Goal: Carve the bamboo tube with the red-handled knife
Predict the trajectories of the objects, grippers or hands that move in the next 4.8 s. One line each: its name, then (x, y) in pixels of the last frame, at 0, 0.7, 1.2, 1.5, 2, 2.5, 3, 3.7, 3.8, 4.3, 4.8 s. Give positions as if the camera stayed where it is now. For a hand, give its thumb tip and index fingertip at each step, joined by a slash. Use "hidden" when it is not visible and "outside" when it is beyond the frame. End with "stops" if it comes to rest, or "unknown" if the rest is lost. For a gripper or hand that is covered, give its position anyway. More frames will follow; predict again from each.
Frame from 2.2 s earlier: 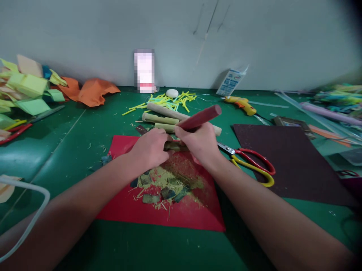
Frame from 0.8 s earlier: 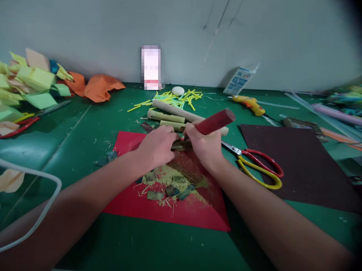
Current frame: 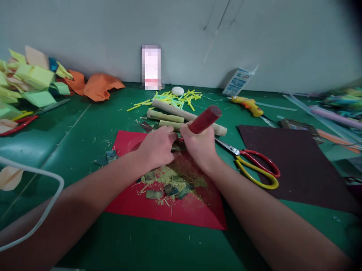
red-handled carving knife: (197, 126) (203, 127) (200, 125) (205, 125) (201, 126) stops
left hand: (176, 149)/(175, 143) (180, 150)/(177, 144) (180, 151)/(177, 143) (179, 151)/(177, 144) (180, 151)/(177, 144) (179, 150)/(175, 144) (181, 122)/(177, 130) (127, 94)/(154, 93) (128, 89)/(161, 88) (163, 87)/(182, 97) (176, 148)/(169, 147)

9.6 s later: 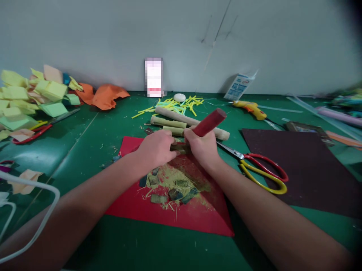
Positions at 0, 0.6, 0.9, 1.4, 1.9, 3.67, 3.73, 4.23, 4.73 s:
red-handled carving knife: (203, 129) (202, 127) (201, 127) (201, 128) (200, 129) (208, 128) (208, 128) (214, 130) (215, 136)
right hand: (186, 132)/(193, 139) (186, 130)/(192, 137) (185, 131)/(190, 138) (185, 134)/(192, 140) (185, 132)/(192, 139) (191, 127)/(194, 124) (192, 127)/(196, 124) (195, 123)/(197, 123) (192, 127)/(193, 135)

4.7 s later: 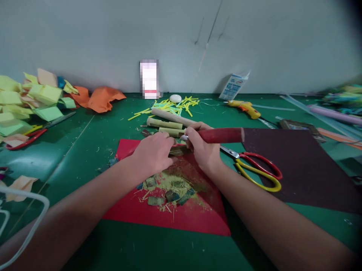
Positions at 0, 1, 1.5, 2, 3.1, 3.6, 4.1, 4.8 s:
red-handled carving knife: (209, 136) (183, 151) (142, 118) (157, 134) (164, 154) (164, 153) (158, 147) (153, 133)
short green bamboo tube: (175, 152) (168, 149) (165, 148) (175, 154) (179, 162) stops
left hand: (174, 156)/(172, 148) (191, 160)/(193, 137) (168, 121)/(161, 119) (175, 132)/(173, 134) (179, 154)/(180, 161) (180, 153)/(179, 160) (180, 144)/(180, 150) (169, 123)/(169, 133)
right hand: (186, 128)/(188, 135) (170, 153)/(169, 145) (178, 143)/(180, 144) (183, 160)/(186, 159) (182, 168)/(187, 168) (181, 169)/(187, 167) (231, 128)/(187, 127) (229, 126)/(181, 134)

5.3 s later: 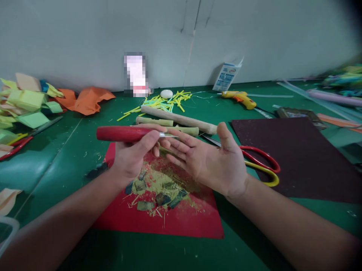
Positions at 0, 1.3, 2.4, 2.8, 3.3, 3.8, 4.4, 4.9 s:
red-handled carving knife: (137, 135) (170, 141) (177, 150) (179, 154) (181, 161) (180, 166) (174, 154) (176, 161)
left hand: (159, 129)/(165, 131) (170, 133)/(165, 136) (179, 147)/(170, 141) (181, 152)/(172, 145) (181, 160)/(176, 151) (180, 165)/(175, 156) (175, 153)/(170, 145) (177, 160)/(172, 150)

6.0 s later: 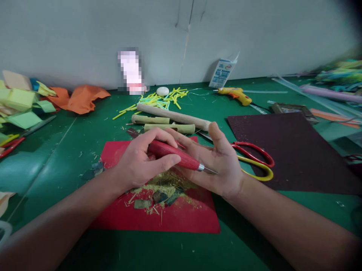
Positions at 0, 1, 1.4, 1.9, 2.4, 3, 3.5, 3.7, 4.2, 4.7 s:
red-handled carving knife: (181, 158) (140, 129) (144, 138) (146, 143) (142, 143) (151, 134) (151, 137) (154, 141) (156, 147) (156, 152)
short green bamboo tube: hidden (159, 149) (162, 153) (165, 159) (163, 160) (162, 158) (165, 156) (168, 156) stops
left hand: (182, 158)/(174, 149) (134, 110)/(134, 117) (144, 121)/(144, 129) (161, 137)/(155, 145) (158, 136)/(150, 145) (165, 136)/(156, 144) (168, 144)/(163, 144) (168, 143)/(167, 143) (168, 148)/(168, 148) (167, 152)/(172, 150)
right hand: (207, 120)/(163, 130) (177, 147)/(180, 137) (172, 162)/(178, 159) (170, 168)/(176, 161) (169, 168)/(171, 160) (171, 166)/(170, 159) (173, 161)/(173, 156) stops

